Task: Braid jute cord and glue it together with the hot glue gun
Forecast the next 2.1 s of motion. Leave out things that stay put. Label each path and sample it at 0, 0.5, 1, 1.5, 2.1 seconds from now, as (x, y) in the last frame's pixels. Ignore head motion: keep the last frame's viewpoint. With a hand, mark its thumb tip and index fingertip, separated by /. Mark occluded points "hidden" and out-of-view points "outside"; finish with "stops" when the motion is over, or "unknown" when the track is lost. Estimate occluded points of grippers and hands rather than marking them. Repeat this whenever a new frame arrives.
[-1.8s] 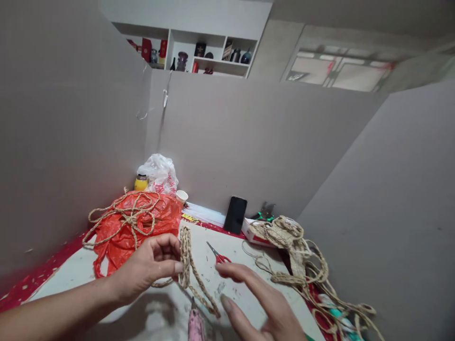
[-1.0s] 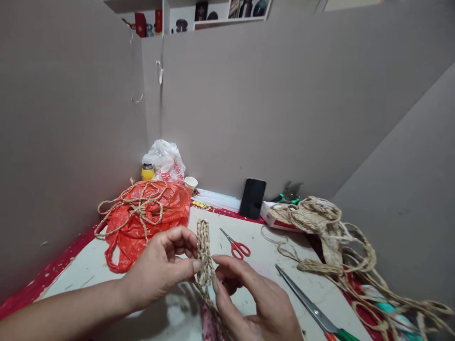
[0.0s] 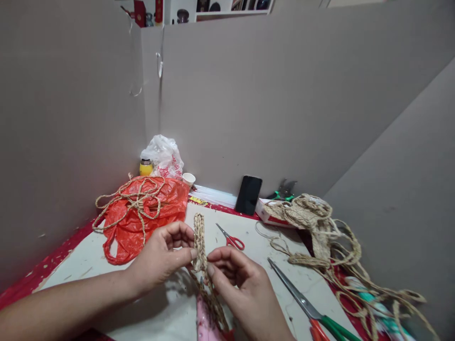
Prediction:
left hand: (201, 253)/(193, 243) (202, 250)/(194, 242) (202, 247)/(193, 241) (202, 257)/(200, 237) (205, 280)/(205, 261)
right hand: (208, 264)/(208, 264) (212, 270)/(207, 270) (210, 276)/(203, 263) (217, 272)/(211, 264) (213, 283)/(205, 275)

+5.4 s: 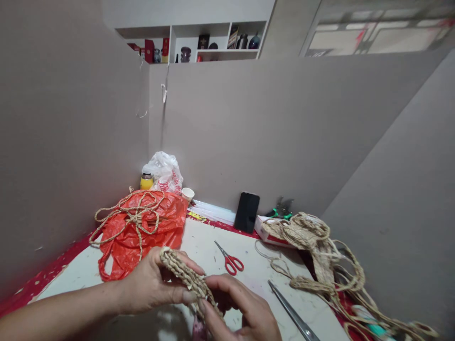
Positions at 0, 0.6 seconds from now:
braided jute cord with folded end: (185, 274) (180, 255)
left hand: (195, 303)/(201, 278) (190, 278)/(193, 264)

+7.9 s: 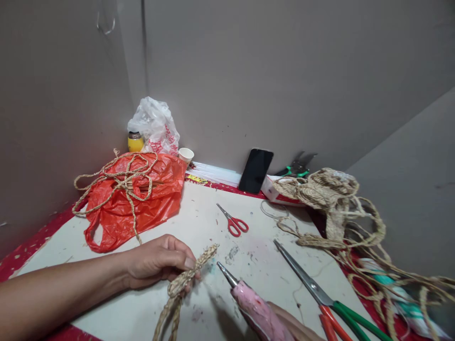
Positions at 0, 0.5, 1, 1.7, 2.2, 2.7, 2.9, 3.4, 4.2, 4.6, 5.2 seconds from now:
braided jute cord with folded end: (192, 271) (194, 265) (217, 269) (263, 258) (243, 259) (243, 260) (242, 263) (242, 265) (249, 325) (248, 290) (248, 289)
pink hot glue gun: hidden hidden hidden (321, 293) (294, 286) (308, 309) (304, 315) (309, 324) (343, 307) (324, 287) (307, 285)
left hand: (195, 268)/(198, 272) (195, 264)/(200, 249) (222, 286)/(197, 219) (172, 224)/(169, 235) (179, 222)/(205, 266) (230, 261)/(208, 219) (243, 276)/(214, 223) (245, 283)/(223, 230) (246, 315)/(253, 280) (230, 261)/(226, 250) (233, 297)/(274, 253)

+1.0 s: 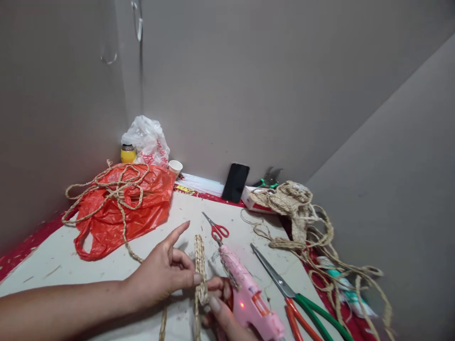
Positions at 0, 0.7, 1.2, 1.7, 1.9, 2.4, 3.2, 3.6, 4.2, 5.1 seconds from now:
braided jute cord with folded end: (200, 268) (235, 254) (223, 259) (221, 259) (221, 261) (220, 263) (223, 309) (225, 284) stops
pink hot glue gun: hidden (279, 281) (262, 279) (267, 293) (266, 299) (269, 306) (286, 284) (279, 275) (270, 276) (268, 277)
left hand: (203, 280)/(185, 225) (162, 227)/(159, 238) (168, 225)/(189, 264) (209, 257)/(193, 225) (220, 270)/(199, 228) (220, 275)/(206, 234) (219, 299)/(230, 275) (210, 258)/(209, 252) (213, 291)/(243, 249) (214, 289)/(242, 246)

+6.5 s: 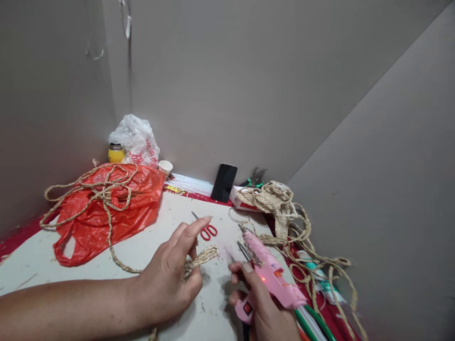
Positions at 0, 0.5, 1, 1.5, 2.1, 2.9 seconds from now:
braided jute cord with folded end: (202, 258) (205, 264) (207, 272) (206, 285) (212, 283) (209, 296)
pink hot glue gun: (269, 273) (261, 274) (254, 275) (249, 279) (254, 279) (253, 283)
left hand: (190, 268)/(209, 221) (192, 274)/(216, 230) (193, 282)/(225, 241) (202, 294)/(223, 241) (213, 271)/(211, 235) (201, 257)/(208, 240)

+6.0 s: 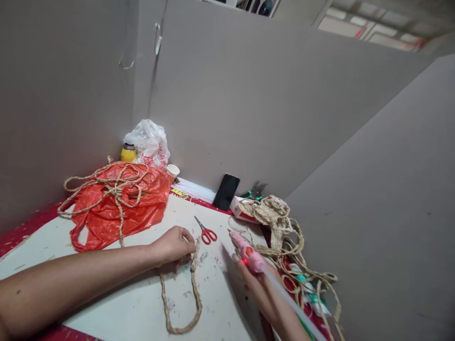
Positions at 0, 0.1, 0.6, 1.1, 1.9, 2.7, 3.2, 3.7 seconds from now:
braided jute cord with folded end: (195, 256) (189, 253) (183, 237) (185, 233) stops
pink hot glue gun: (248, 255) (240, 257) (228, 259) stops
left hand: (197, 250)/(195, 245) (196, 234)/(193, 231) (193, 204)/(181, 217) (210, 238)/(209, 240) (225, 283)/(226, 286) (229, 271)/(223, 287) (227, 262)/(227, 284) (215, 249)/(227, 268)
right hand: (236, 257)/(233, 252) (235, 260)/(232, 248) (232, 267)/(235, 266) (275, 259)/(260, 243) (271, 273)/(239, 251) (233, 288)/(230, 265) (226, 283)/(223, 281) (249, 281)/(243, 292)

